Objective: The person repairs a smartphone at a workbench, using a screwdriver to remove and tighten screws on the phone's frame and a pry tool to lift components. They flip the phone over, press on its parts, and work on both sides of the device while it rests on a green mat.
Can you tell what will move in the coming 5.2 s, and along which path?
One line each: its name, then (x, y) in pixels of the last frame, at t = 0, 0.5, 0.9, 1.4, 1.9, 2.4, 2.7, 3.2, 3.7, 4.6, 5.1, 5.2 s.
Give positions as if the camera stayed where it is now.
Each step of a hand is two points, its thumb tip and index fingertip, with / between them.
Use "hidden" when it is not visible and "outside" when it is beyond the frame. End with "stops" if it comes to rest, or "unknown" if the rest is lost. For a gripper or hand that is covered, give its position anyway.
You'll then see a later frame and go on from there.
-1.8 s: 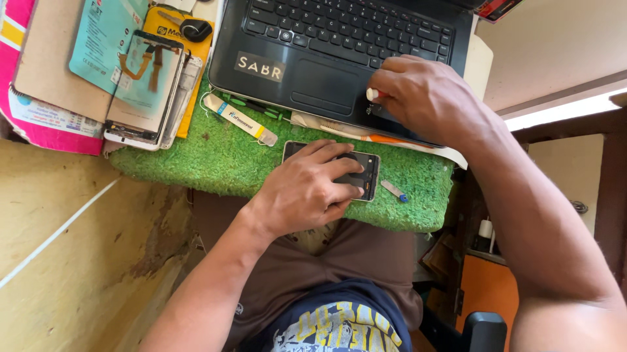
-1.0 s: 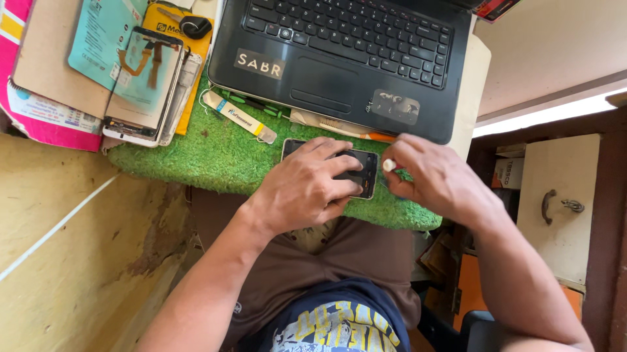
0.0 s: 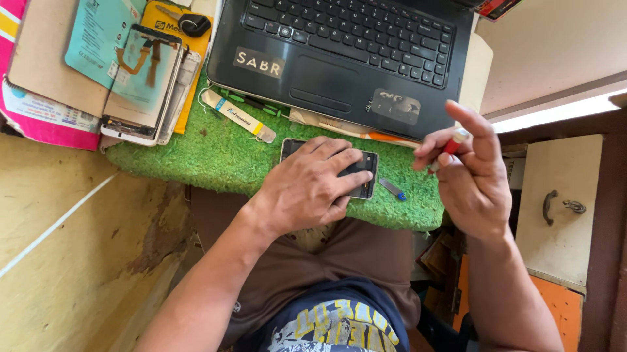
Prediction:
red and white precision screwdriver: (452, 147) (414, 163) (410, 163) (403, 164) (396, 162) (393, 161) (413, 159) (453, 130) (402, 95) (411, 140) (398, 167) (397, 168)
left hand: (345, 199)/(367, 173) (341, 204)/(367, 177) (342, 203)/(367, 177) (344, 201)/(365, 177) (344, 200)/(364, 177) (342, 200)/(364, 178) (343, 203)/(365, 176) (344, 198)/(363, 177) (343, 198)/(356, 182) (350, 207)/(365, 168) (342, 205)/(353, 156) (342, 204)/(352, 157)
right hand: (445, 156)/(453, 107) (411, 162)/(427, 152) (401, 164)/(415, 148) (393, 158)/(403, 131) (383, 163)/(395, 142) (393, 167)/(394, 146) (397, 161)/(417, 136) (444, 130)/(470, 98) (380, 99)/(380, 90) (400, 144)/(405, 133) (385, 168)/(389, 155) (384, 165)/(390, 154)

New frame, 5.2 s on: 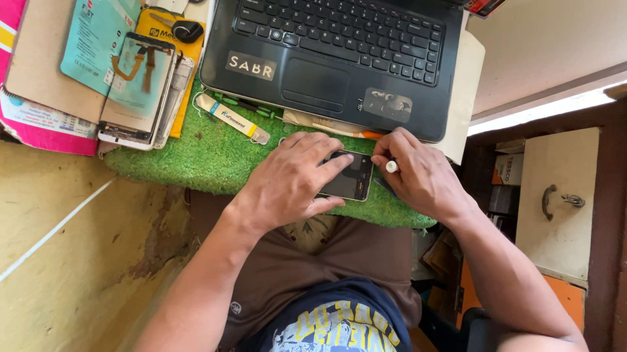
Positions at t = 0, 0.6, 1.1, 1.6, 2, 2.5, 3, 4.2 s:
red and white precision screwdriver: (393, 166) (400, 168) (400, 169) (449, 139) (431, 149) (415, 148) (413, 149) (394, 147)
left hand: (339, 204)/(347, 156) (340, 206)/(348, 161) (340, 205)/(348, 161) (340, 206)/(366, 162) (341, 205)/(368, 161) (341, 207)/(366, 163) (342, 207)/(366, 163) (293, 201)/(305, 124)
right hand: (380, 164)/(385, 153) (388, 163)/(381, 155) (384, 165)/(378, 156) (443, 149)/(443, 105) (427, 150)/(453, 132) (414, 150)/(434, 131) (408, 151)/(430, 134) (398, 149)/(397, 131)

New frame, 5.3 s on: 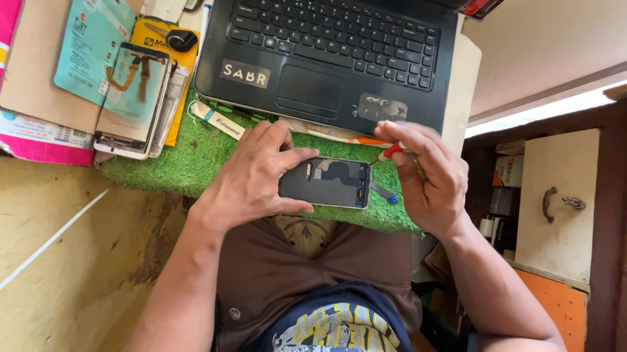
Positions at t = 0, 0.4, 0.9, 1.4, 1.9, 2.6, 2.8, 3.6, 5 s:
red and white precision screwdriver: (390, 152) (388, 153) (381, 158) (412, 141) (374, 102) (404, 132) (395, 200) (391, 208) (408, 184)
opened black smartphone with silver frame: (321, 181) (320, 182) (320, 184) (324, 182) (335, 180) stops
left hand: (307, 213)/(313, 151) (307, 213)/(312, 155) (304, 215)/(311, 156) (311, 213)/(316, 154) (323, 212)/(323, 153) (326, 209)/(325, 148) (332, 215)/(343, 164) (338, 209)/(346, 196) (339, 211)/(353, 203)
right hand: (400, 157)/(396, 138) (394, 156)/(392, 135) (381, 161)/(377, 149) (400, 148)/(416, 112) (363, 105)/(357, 102) (392, 140)/(393, 130) (384, 206)/(384, 191) (381, 206)/(373, 192) (405, 193)/(428, 163)

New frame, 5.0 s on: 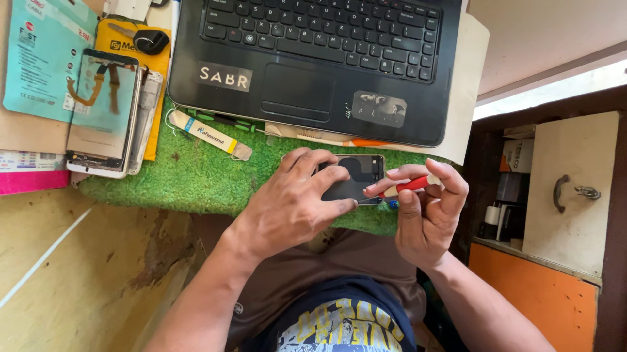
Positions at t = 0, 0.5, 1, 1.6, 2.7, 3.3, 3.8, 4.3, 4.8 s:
red and white precision screwdriver: (409, 186) (410, 185) (409, 186) (378, 207) (369, 217) (376, 200) (378, 211) (441, 95) (364, 90)
left hand: (337, 215)/(351, 206) (341, 213)/(354, 205) (340, 216)/(353, 205) (341, 212)/(347, 201) (342, 210)/(341, 199) (345, 207)/(343, 193) (344, 209)/(342, 194) (345, 211)/(337, 197) (322, 192)/(313, 182)
right hand: (406, 194)/(430, 163) (409, 193)/(432, 164) (408, 194)/(430, 165) (368, 210)/(380, 196) (363, 220)/(366, 215) (384, 207)/(382, 194) (383, 209)/(378, 195) (443, 98)/(479, 54) (355, 100)/(355, 90)

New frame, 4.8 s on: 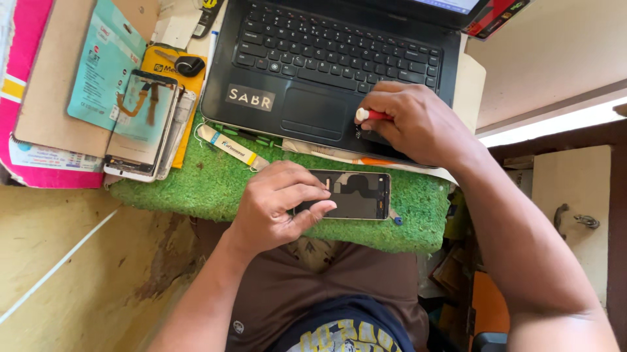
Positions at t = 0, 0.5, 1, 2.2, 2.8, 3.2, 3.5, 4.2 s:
red and white precision screwdriver: (372, 115) (351, 130) (355, 118) (369, 211) (368, 212) (424, 191) (397, 194) (394, 194)
left hand: (332, 205)/(323, 195) (335, 207)/(327, 200) (337, 209)/(329, 203) (336, 231)/(338, 204) (336, 228)/(337, 204) (337, 228)/(339, 214) stops
right hand: (364, 124)/(365, 115) (363, 123)/(355, 120) (366, 123)/(364, 115) (368, 217)/(368, 201) (373, 216)/(363, 201) (426, 199)/(411, 184) (397, 198)/(413, 171) (394, 197)/(404, 174)

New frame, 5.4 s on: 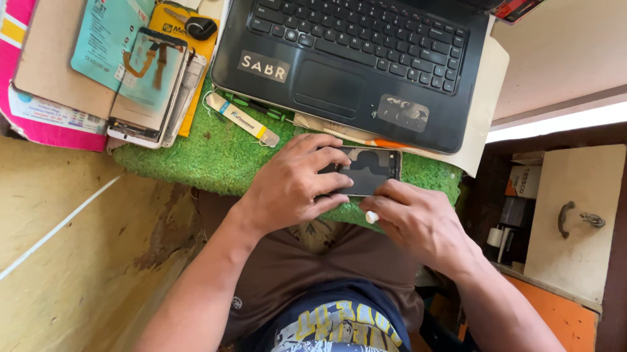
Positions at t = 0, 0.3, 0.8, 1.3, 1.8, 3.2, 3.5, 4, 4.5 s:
red and white precision screwdriver: (373, 217) (365, 214) (383, 195) (375, 191) (377, 193) (386, 195) (414, 166) (414, 168) (403, 176)
left hand: (344, 201)/(346, 182) (343, 201)/(346, 181) (343, 201)/(346, 181) (342, 202)/(346, 182) (342, 203)/(346, 182) (344, 204)/(346, 186) (346, 207)/(349, 197) stops
right hand: (378, 223)/(364, 208) (370, 217)/(355, 201) (375, 205)/(378, 192) (368, 198)/(371, 183) (370, 200)/(372, 184) (378, 201)/(367, 186) (407, 178)/(403, 132) (417, 174)/(447, 140) (403, 182)/(427, 154)

